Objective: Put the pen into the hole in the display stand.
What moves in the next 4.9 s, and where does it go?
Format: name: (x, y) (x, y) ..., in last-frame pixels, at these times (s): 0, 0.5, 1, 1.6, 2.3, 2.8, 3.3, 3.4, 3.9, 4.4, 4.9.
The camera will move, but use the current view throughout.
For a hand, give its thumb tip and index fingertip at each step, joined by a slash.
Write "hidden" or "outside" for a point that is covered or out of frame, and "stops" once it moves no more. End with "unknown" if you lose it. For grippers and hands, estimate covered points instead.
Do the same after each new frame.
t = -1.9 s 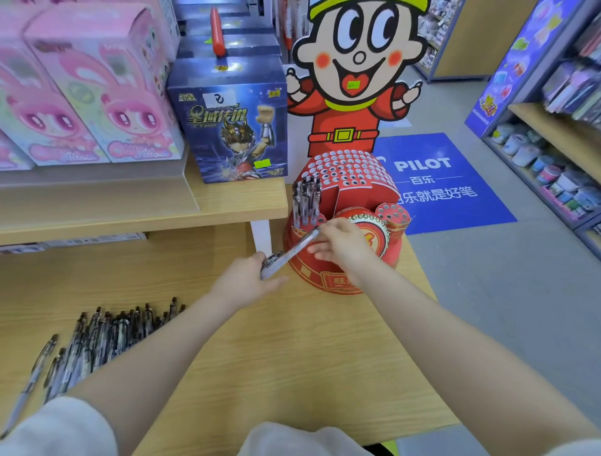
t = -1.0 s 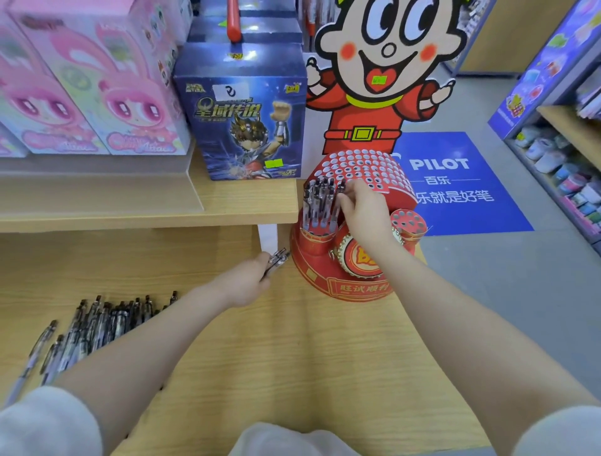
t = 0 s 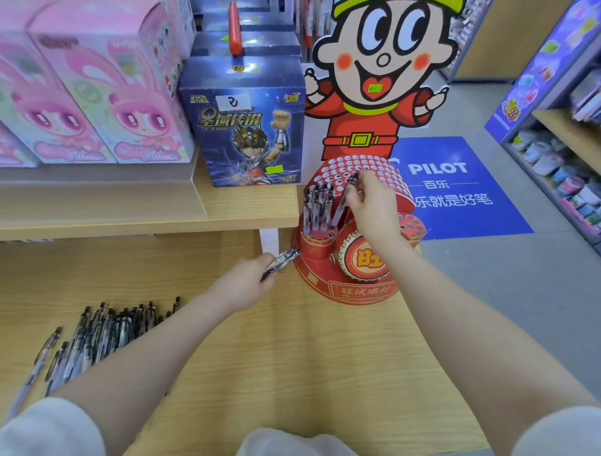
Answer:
clear pen with black clip: (344, 200) (335, 211) hidden hidden hidden hidden hidden hidden hidden hidden hidden
clear pen with black clip: hidden hidden (298, 253) (357, 203) (340, 209) (336, 210) hidden hidden hidden hidden hidden
clear pen with black clip: (279, 264) (280, 258) (284, 267) (285, 263) (286, 265) (280, 259) (291, 254) (317, 223) (315, 217) hidden hidden
pile of clear pens: (108, 337) (108, 337) (108, 337) (108, 337) (108, 337) (108, 337) (108, 337) (108, 337) (108, 337) (108, 337) (117, 371)
left hand: (275, 273)/(271, 274) (268, 272)/(271, 273) (290, 268)/(301, 264) (284, 271)/(282, 273) (287, 272)/(278, 280) (278, 268)/(268, 282) (285, 271)/(280, 272) (272, 274)/(271, 267) (271, 276)/(269, 277) (256, 287)/(255, 287) (110, 369)/(92, 351)
right hand: (351, 183)/(351, 182) (337, 200)/(349, 197) (311, 242)/(305, 239) (357, 184)/(364, 183) (345, 205)/(348, 197) (332, 214)/(343, 202) (301, 239)/(303, 245) (326, 211)/(327, 216) (318, 212)/(321, 215) (317, 228)/(324, 229) (230, 334)/(234, 326)

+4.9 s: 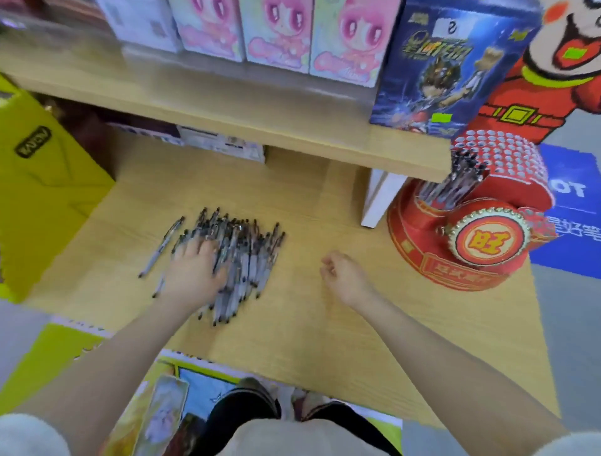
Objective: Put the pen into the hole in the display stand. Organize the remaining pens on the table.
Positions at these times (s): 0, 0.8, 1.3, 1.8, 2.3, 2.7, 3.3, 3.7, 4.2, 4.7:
pile of clear pens: (230, 263) (205, 255) (209, 256) (205, 257) (209, 264) (212, 257) (220, 260) (224, 261) (215, 262) (227, 262)
left hand: (226, 259)/(212, 241) (184, 248)/(177, 234) (190, 249)/(176, 236) (179, 275)/(173, 237) (177, 309)/(203, 291) (184, 317)/(210, 283) (218, 328)/(246, 286) (176, 254)/(175, 238) (188, 241)/(178, 220) (208, 256)/(179, 232)
right hand: (323, 268)/(324, 262) (255, 256)/(273, 247) (267, 270)/(276, 246) (255, 215)/(265, 209) (195, 217)/(197, 208) (231, 211)/(242, 203) (275, 222)/(286, 220) (302, 247)/(321, 248) (255, 236)/(273, 238) (276, 220)/(283, 226)

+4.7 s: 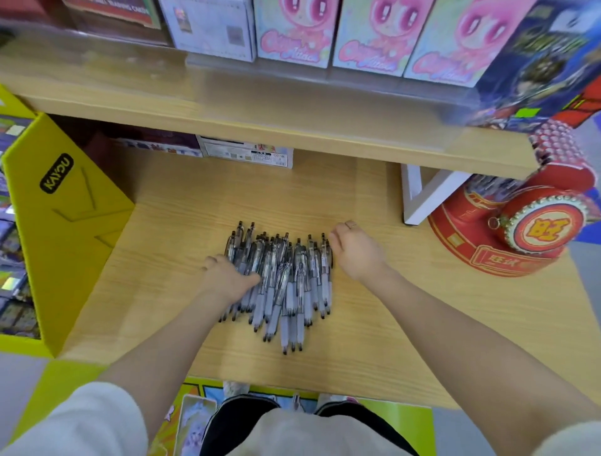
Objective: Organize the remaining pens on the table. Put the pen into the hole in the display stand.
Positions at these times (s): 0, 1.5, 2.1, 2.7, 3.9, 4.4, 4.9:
pile of clear pens: (280, 280) (283, 266) stops
bunch of clear pens: hidden (372, 263) (446, 242) (480, 222) (443, 220) (440, 224) (471, 218)
clear pen with black clip: hidden hidden hidden (540, 196) (533, 171) (515, 179) hidden
left hand: (256, 276)/(218, 254) (358, 285)/(352, 267) (421, 265)/(417, 250) (469, 243)/(463, 225) (429, 232)/(424, 224) (424, 237)/(420, 230) (456, 232)/(450, 225)
right hand: (331, 231)/(334, 235) (414, 250)/(410, 241) (493, 232)/(498, 241) (578, 175)/(580, 179) (540, 154)/(544, 157) (522, 169)/(525, 170) (535, 202)/(516, 202)

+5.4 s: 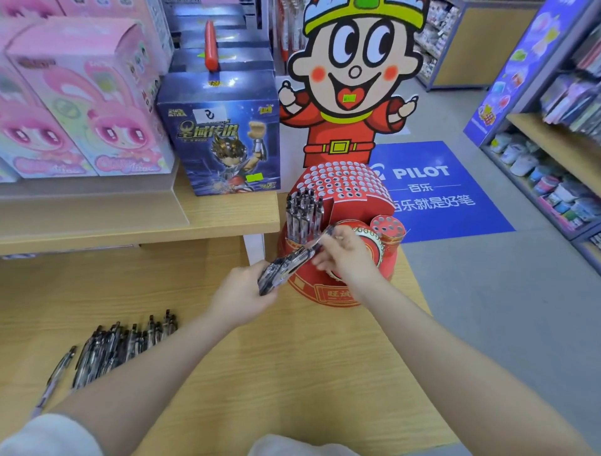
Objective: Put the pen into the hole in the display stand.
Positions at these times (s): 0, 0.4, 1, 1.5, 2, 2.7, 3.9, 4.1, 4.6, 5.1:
bunch of clear pens: (280, 272) (270, 268) (270, 268) (271, 270) (277, 273) (315, 273) (336, 242) (334, 244) (335, 243) (338, 248)
clear pen with black clip: (310, 248) (324, 212) (315, 218) (315, 221) hidden hidden hidden hidden hidden hidden
clear pen with black clip: hidden hidden hidden hidden hidden (335, 261) (394, 199) (385, 197) (380, 205) (385, 205)
left hand: (275, 286)/(269, 286) (260, 285)/(253, 283) (262, 286)/(252, 282) (263, 287)/(255, 283) (269, 288)/(260, 285) (313, 288)/(304, 283) (339, 253)/(327, 251) (337, 253)/(325, 251) (336, 253)/(327, 252) (340, 260)/(330, 258)
right hand: (322, 238)/(321, 235) (332, 201)/(335, 193) (315, 203)/(322, 201) (313, 218)/(320, 216) (337, 230)/(335, 231) (348, 256)/(353, 260) (399, 192)/(395, 195) (387, 191)/(387, 192) (381, 199)/(386, 204) (386, 200)/(394, 195)

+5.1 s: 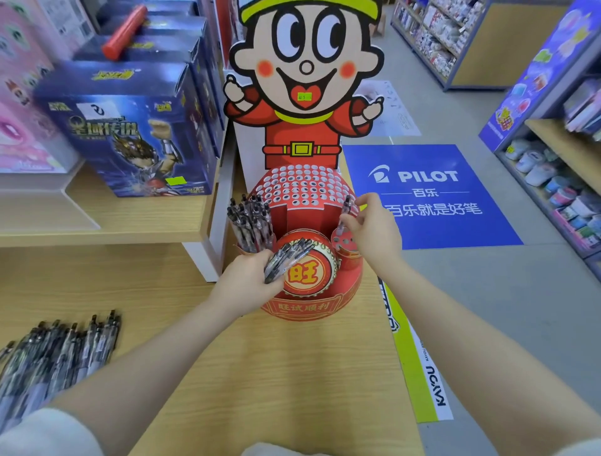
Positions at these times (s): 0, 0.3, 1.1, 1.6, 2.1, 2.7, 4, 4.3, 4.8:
bunch of clear pens: (285, 260) (294, 260) (299, 260) (296, 259) (292, 257) (290, 258) (292, 273) (292, 268) (296, 255)
clear pen with black clip: hidden hidden (334, 244) (379, 210) (358, 209) (350, 213) hidden hidden hidden
clear pen with black clip: hidden hidden hidden hidden hidden hidden (321, 261) (334, 244) (388, 208)
left hand: (283, 273)/(275, 270) (294, 274)/(289, 269) (306, 272)/(294, 269) (302, 267)/(293, 267) (289, 271)/(285, 268) (289, 271)/(282, 274) (293, 284)/(281, 286) (297, 276)/(290, 275) (299, 265)/(286, 265)
right hand: (343, 211)/(354, 205) (315, 256)/(315, 243) (335, 241)/(337, 237) (388, 202)/(384, 206) (365, 196)/(367, 200) (352, 207)/(358, 210) (341, 239)/(340, 253) (342, 233)/(340, 236) (399, 200)/(398, 207)

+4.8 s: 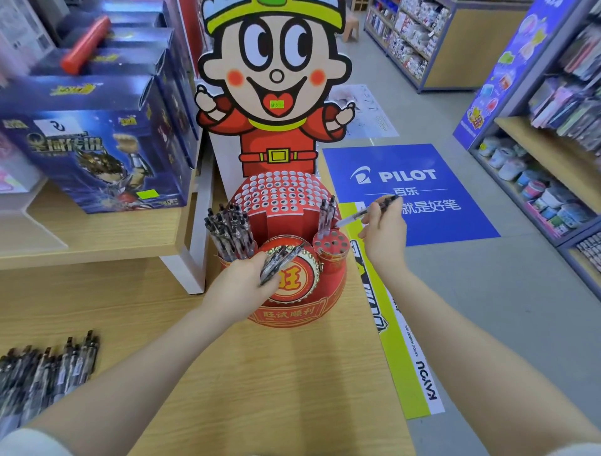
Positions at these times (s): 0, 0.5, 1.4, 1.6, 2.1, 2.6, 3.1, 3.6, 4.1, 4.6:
bunch of clear pens: (278, 262) (277, 265) (276, 278) (273, 281) (274, 276) (270, 275) (262, 277) (265, 281) (269, 282) (265, 290)
clear pen with black clip: (366, 211) (337, 216) hidden hidden hidden hidden hidden hidden hidden hidden
clear pen with black clip: hidden hidden (297, 270) (303, 268) (315, 259) (338, 226) (328, 216) (332, 221) (336, 216) hidden
left hand: (281, 272)/(268, 272) (278, 274)/(268, 276) (283, 289)/(268, 294) (281, 292)/(264, 294) (284, 285)/(266, 289) (272, 280)/(267, 283) (271, 278)/(270, 268) (267, 286)/(259, 293) (267, 291)/(262, 297) (270, 298)/(268, 292)
right hand: (377, 202)/(376, 209) (336, 208)/(346, 213) (308, 254)/(309, 262) (321, 252)/(320, 258) (325, 242)/(324, 247) (343, 214)/(346, 219) (328, 206)/(336, 213) (331, 219)/(341, 228) (323, 222)/(331, 224) (299, 258)/(296, 252)

